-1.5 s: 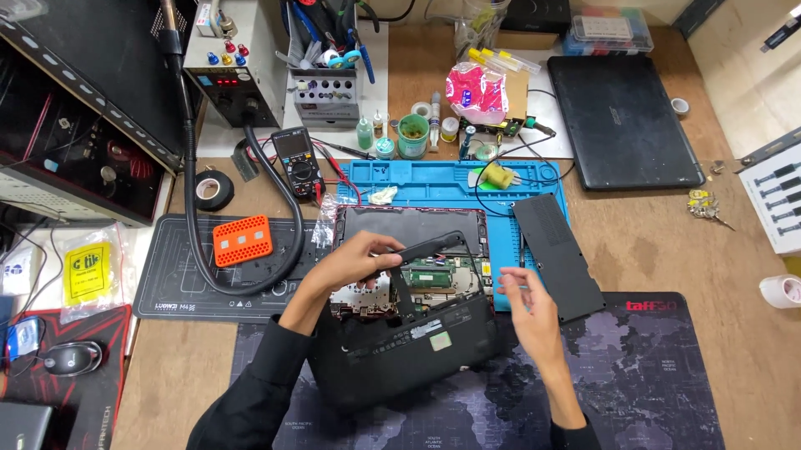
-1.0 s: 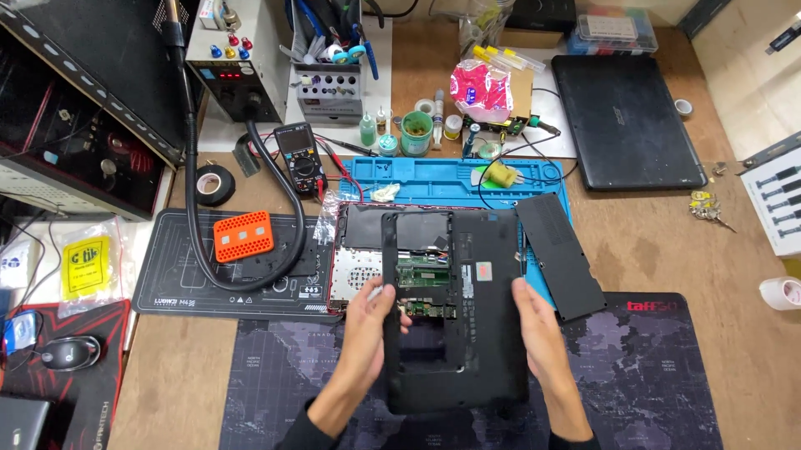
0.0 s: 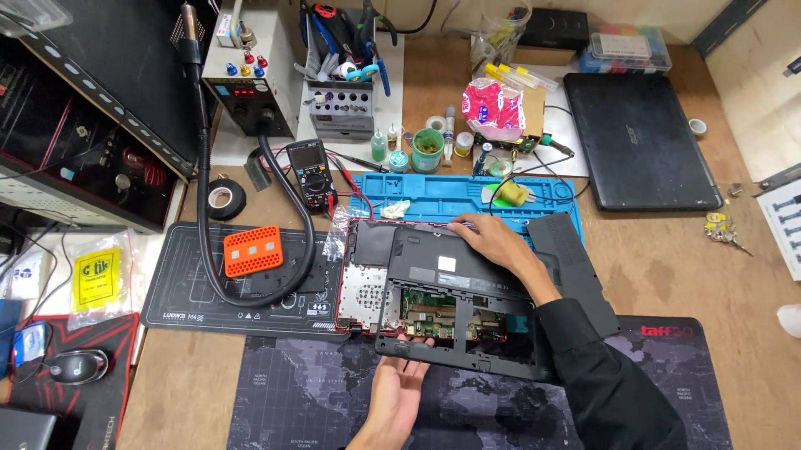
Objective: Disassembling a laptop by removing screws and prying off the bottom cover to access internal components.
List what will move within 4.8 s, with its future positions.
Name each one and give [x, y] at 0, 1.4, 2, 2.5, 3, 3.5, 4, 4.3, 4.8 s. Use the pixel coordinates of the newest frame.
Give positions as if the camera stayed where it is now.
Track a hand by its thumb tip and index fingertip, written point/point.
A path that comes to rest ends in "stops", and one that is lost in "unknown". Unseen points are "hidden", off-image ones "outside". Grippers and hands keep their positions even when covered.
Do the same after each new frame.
black laptop bottom cover: [461, 297] [486, 357] [451, 381] [479, 367] [509, 340] [431, 285] [420, 286] [415, 284] [426, 285]
red-edged laptop with exposed motherboard: [413, 290] [392, 279] [418, 285] [420, 283] stops
left hand: [396, 348]/[401, 337] [347, 247]/[346, 225] [440, 237]/[432, 226] [446, 231]/[442, 229] [419, 291]/[433, 272] [366, 337]/[351, 303] [342, 279]/[330, 276] [339, 278]/[332, 270] [351, 274]/[341, 263]
right hand: [452, 225]/[451, 226] [447, 277]/[458, 293] [418, 352]/[401, 349] [436, 340]/[397, 340] [476, 332]/[457, 326] [507, 305]/[536, 298] [509, 300]/[513, 283] [495, 305]/[502, 299] [506, 298]/[511, 292]

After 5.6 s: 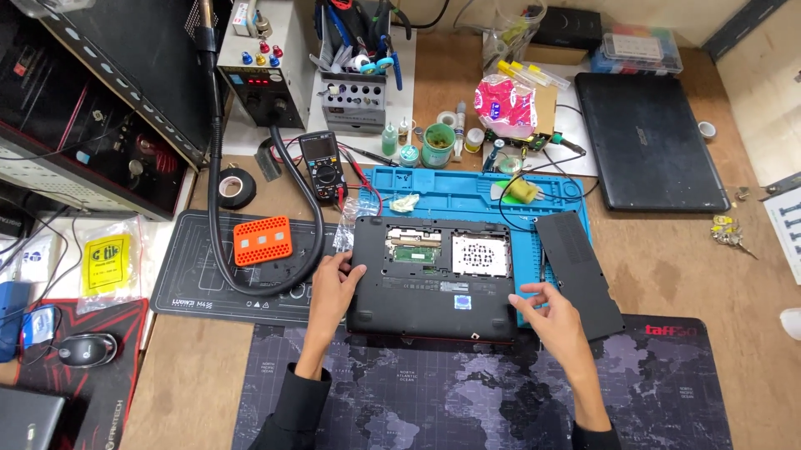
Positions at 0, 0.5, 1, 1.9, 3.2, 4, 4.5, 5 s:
black laptop bottom cover: [432, 278] [432, 277] [431, 278] [430, 278] [446, 308] stops
red-edged laptop with exposed motherboard: [431, 265] [431, 265] [431, 265] [435, 270] [453, 297] [446, 301] stops
left hand: [362, 265]/[351, 252] [362, 267]/[351, 252] [361, 268]/[350, 253] [356, 241]/[354, 246] [356, 289]/[359, 272] [359, 287]/[362, 268] [357, 283]/[361, 270] [363, 285]/[361, 266]
right hand: [517, 298]/[519, 294] [508, 292]/[516, 286] [511, 297]/[515, 292] [502, 259]/[514, 261] [399, 313]/[411, 264] [391, 295]/[399, 269] [369, 290]/[375, 279] [366, 298]/[367, 275]

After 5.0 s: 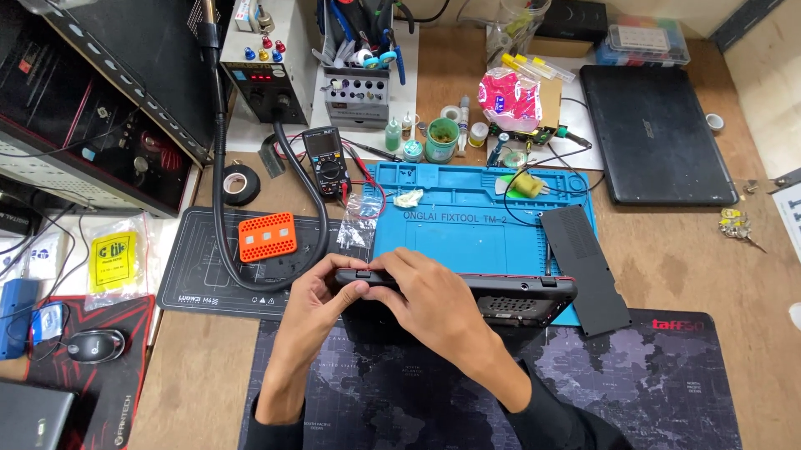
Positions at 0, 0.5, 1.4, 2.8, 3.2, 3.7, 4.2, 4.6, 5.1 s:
black laptop bottom cover: [451, 304] [452, 301] [452, 304] [425, 280] [462, 250] [451, 261] stops
red-edged laptop with exposed motherboard: [451, 292] [453, 291] [451, 291] [423, 270] [457, 241] [450, 249] stops
left hand: [370, 280]/[368, 262] [367, 274]/[366, 262] [473, 302]/[463, 277] [488, 231]/[477, 225] [370, 214]/[382, 208] [354, 251]/[361, 226] [405, 233]/[402, 225] [384, 237]/[380, 206] [418, 234]/[417, 223]
right hand: [372, 293]/[373, 271] [371, 288]/[375, 274] [523, 299]/[522, 275] [540, 291]/[529, 270] [572, 234]/[565, 212] [550, 262]/[558, 230] [447, 249]/[451, 227] [499, 247]/[523, 212] [542, 254]/[536, 233]

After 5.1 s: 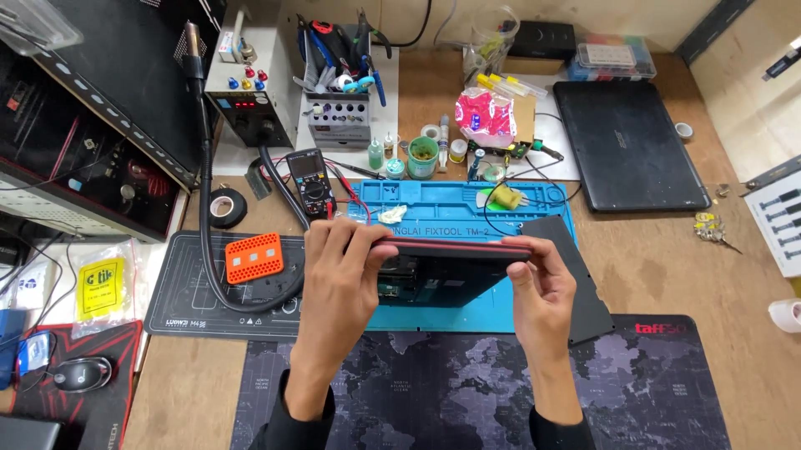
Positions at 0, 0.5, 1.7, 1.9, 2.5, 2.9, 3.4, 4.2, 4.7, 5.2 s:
black laptop bottom cover: [428, 273] [421, 264] [413, 274] [390, 292] [386, 291] [385, 291] [390, 281] [394, 264] [427, 309] [431, 278]
red-edged laptop with exposed motherboard: [428, 260] [418, 255] [412, 267] [390, 284] [386, 283] [385, 284] [390, 274] [394, 256] [427, 303] [432, 293]
left hand: [394, 248]/[393, 238] [330, 246]/[348, 228] [400, 279]/[403, 257] [414, 291]/[422, 275] [455, 308]/[447, 274] [457, 289]/[448, 292] [365, 285]/[351, 255] [308, 263]/[306, 248] [342, 282]/[355, 282] [345, 295]/[351, 266]
right hand: [517, 262]/[511, 242] [492, 268]/[489, 253] [503, 272]/[511, 253] [479, 299]/[482, 291] [491, 296]/[492, 275] [490, 296]/[490, 280] [490, 286]/[477, 270] [477, 278]/[471, 255] [513, 300]/[507, 303] [528, 271]/[506, 270]

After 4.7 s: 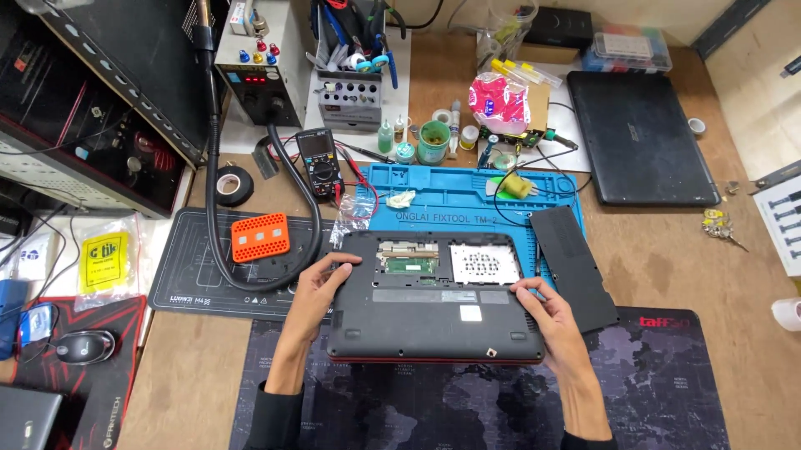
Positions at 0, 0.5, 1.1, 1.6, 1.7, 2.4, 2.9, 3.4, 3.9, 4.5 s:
black laptop bottom cover: [434, 296] [440, 265] [441, 260] [441, 256] [443, 254] [441, 254] [434, 258] [430, 247] [431, 251] [429, 305]
red-edged laptop with exposed motherboard: [434, 290] [440, 279] [442, 269] [442, 265] [444, 263] [441, 263] [434, 268] [429, 255] [431, 258] [429, 303]
left hand: [349, 265]/[362, 265] [353, 278]/[360, 249] [337, 263]/[338, 242] [338, 255]/[339, 241] [333, 265]/[342, 239] [408, 261]/[423, 244] [502, 278]/[519, 257] [486, 258]/[515, 241] [414, 270]/[434, 227] [340, 299]/[345, 296]
right hand: [520, 291]/[514, 294] [538, 262]/[515, 260] [355, 271]/[348, 249] [355, 262]/[346, 245] [371, 265]/[370, 244] [458, 269]/[455, 249] [531, 278]/[541, 260] [502, 272]/[504, 256] [499, 269]/[500, 254] [512, 296]/[510, 276]

